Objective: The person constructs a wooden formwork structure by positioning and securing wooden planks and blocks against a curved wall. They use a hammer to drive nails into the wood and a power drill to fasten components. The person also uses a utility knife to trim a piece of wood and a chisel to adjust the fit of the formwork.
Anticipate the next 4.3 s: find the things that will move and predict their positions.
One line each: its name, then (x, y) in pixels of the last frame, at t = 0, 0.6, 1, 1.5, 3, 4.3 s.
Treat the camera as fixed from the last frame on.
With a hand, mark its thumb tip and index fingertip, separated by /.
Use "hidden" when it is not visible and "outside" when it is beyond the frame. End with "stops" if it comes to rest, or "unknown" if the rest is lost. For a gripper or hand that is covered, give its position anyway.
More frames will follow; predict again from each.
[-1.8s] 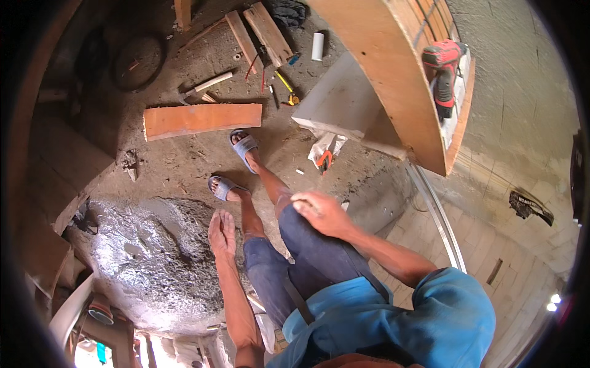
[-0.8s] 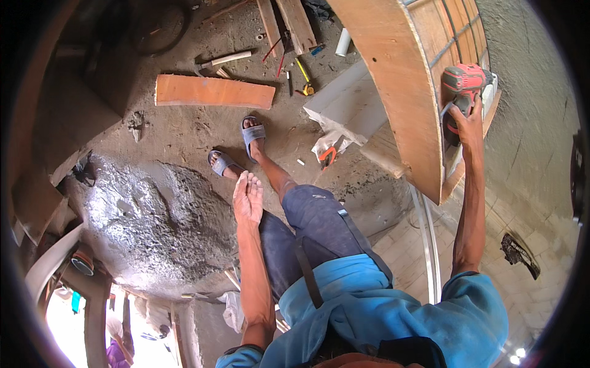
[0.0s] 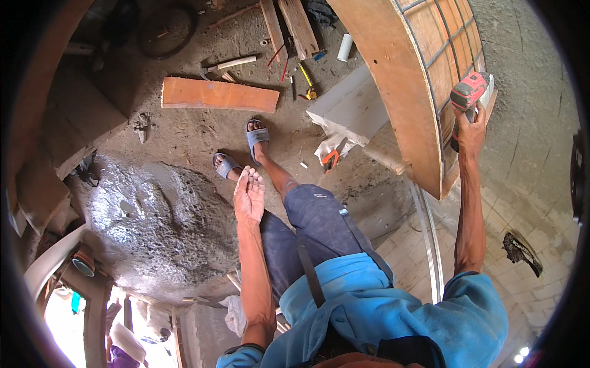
red and black cordless drill: (468, 99) (457, 97) (457, 96) (457, 96) hidden hidden
left hand: (242, 174)/(246, 168) (251, 168)/(254, 164) (254, 171)/(257, 168) (274, 205)/(277, 206) (257, 154)/(259, 152) (287, 109)/(292, 110)
right hand: (456, 104)/(476, 96) (451, 109)/(468, 92) (467, 116)/(493, 101) (306, 223)/(308, 212) (313, 139)/(315, 139) (292, 117)/(292, 114)

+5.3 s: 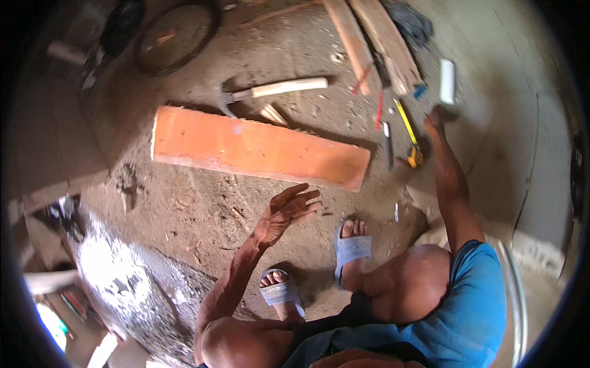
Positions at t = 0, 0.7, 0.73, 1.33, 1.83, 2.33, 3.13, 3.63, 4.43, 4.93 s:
orange plywood board: (261, 149) (261, 149) (261, 149) (261, 149) (230, 150) (154, 333) hidden hidden hidden hidden
claw hammer with pale handle: (269, 90) (269, 90) (269, 90) (261, 90) (273, 105) (229, 118) hidden hidden hidden hidden
left hand: (297, 201)/(307, 186) (273, 187)/(286, 179) (275, 185)/(289, 177) (253, 189)/(259, 185) (251, 163)/(258, 175) (172, 324)/(187, 316) unknown
right hand: (425, 111)/(427, 109) (400, 99)/(400, 92) (389, 105)/(387, 98) (284, 98)/(272, 84) (270, 116)/(279, 107) (196, 164)/(234, 135) unknown

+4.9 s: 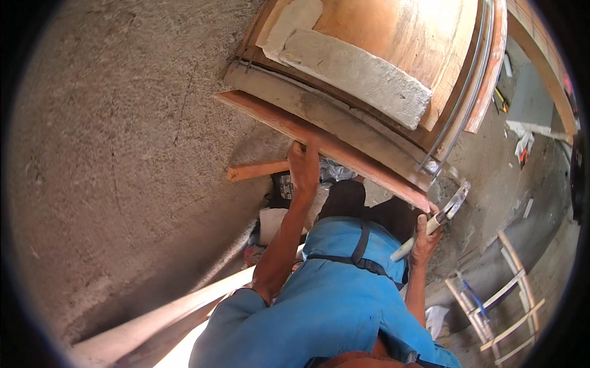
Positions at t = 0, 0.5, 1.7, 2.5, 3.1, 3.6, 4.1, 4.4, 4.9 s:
orange plywood board: (323, 144) (319, 148) (349, 161) (349, 164) (352, 162) (350, 162) (318, 147) stops
claw hammer with pale handle: (436, 222) (426, 227) (418, 228) (427, 234) (428, 229) (430, 224) (432, 227) stops
left hand: (312, 139)/(313, 150) (299, 144)/(297, 148) (293, 125)/(297, 122) (280, 132)/(285, 127) (283, 128)/(288, 127) (277, 132)/(281, 126) (274, 132)/(289, 129) (266, 116)/(275, 117) (274, 121)/(282, 122)
right hand: (420, 216)/(430, 205) (413, 221)/(420, 207) (403, 216)/(412, 205) (407, 222)/(416, 211) (411, 217)/(417, 206) (413, 213)/(419, 204) (418, 220)/(423, 210) stops

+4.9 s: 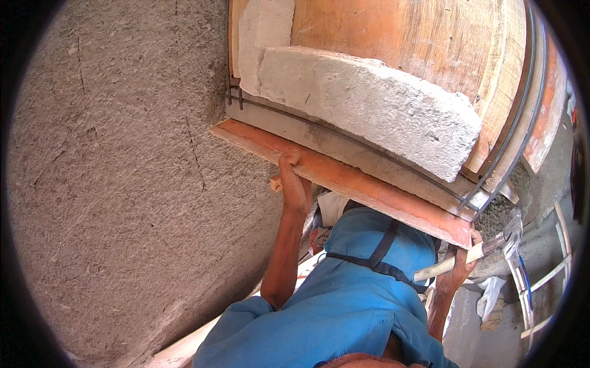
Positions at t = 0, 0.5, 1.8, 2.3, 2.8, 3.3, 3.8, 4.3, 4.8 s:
orange plywood board: (343, 179) (346, 180) (402, 198) (403, 197) (350, 176) (321, 159) (285, 172) stops
claw hammer with pale handle: (476, 252) (475, 249) (471, 257) (471, 254) (518, 279) (502, 190) (265, 171) (278, 195) (276, 172)
left hand: (291, 154)/(302, 148) (289, 150)/(301, 143) (271, 147)/(281, 138) (274, 147)/(285, 138) (292, 142)/(302, 135) (316, 131)/(315, 121) (289, 171)/(287, 160) (278, 198)/(278, 182) (285, 196)/(286, 177)
right hand: (463, 245)/(470, 229) (462, 242)/(469, 227) (454, 249)/(461, 231) (454, 245)/(461, 229) (518, 261)/(526, 249) (476, 236)/(497, 174) (274, 217)/(280, 160) (287, 215)/(280, 188) (282, 196)/(290, 179)

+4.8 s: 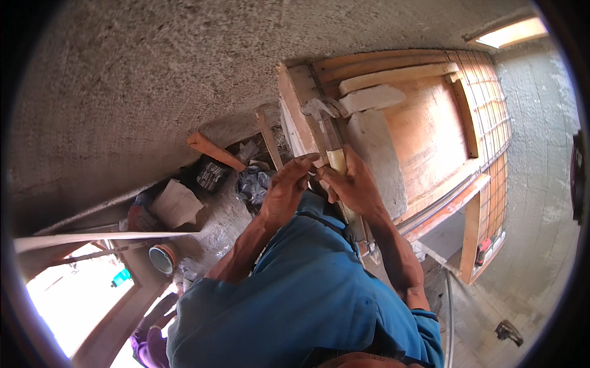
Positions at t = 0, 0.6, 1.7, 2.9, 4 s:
orange plywood board: (308, 152) (308, 152) (315, 161) stops
claw hammer with pale handle: (335, 155) (366, 90) (269, 89) (282, 95) (255, 101)
left hand: (300, 168)/(311, 158) (276, 91)/(284, 96) (285, 92)/(291, 97) (292, 94)/(293, 97) (334, 141)/(310, 132)
right hand: (323, 170)/(328, 164) (370, 118)/(367, 87) (292, 96)/(278, 77) (306, 100)/(283, 83) (290, 100)/(264, 86)

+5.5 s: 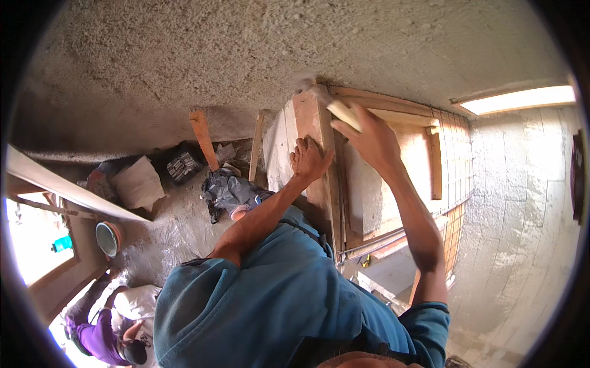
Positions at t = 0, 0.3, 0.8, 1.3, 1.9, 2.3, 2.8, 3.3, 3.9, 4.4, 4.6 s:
orange plywood board: (317, 170) (314, 169) (310, 194) (306, 198) (303, 224) (300, 229) (297, 227) (297, 229) (323, 214) stops
claw hammer with pale handle: (338, 109) (411, 202) (385, 285) (351, 297) (388, 281) (390, 280) (387, 282) (392, 277) (413, 265) (394, 245) (373, 247)
left hand: (332, 152)/(305, 138) (301, 151)/(303, 146) (301, 211)/(307, 194) (284, 223)/(289, 214) (282, 233)/(281, 224) (280, 239)/(276, 230) (278, 239)/(273, 232) (279, 241)/(272, 234) (293, 251)/(290, 240) (307, 240)/(305, 233) (316, 235)/(315, 228)
right hand: (338, 126)/(349, 115) (390, 209)/(393, 214) (372, 292)/(373, 294) (344, 305)/(345, 303) (381, 292)/(385, 290) (384, 290)/(386, 288) (382, 290)/(383, 290) (386, 290)/(389, 287) (401, 278)/(402, 277) (398, 264)/(393, 246) (379, 265)/(376, 247)

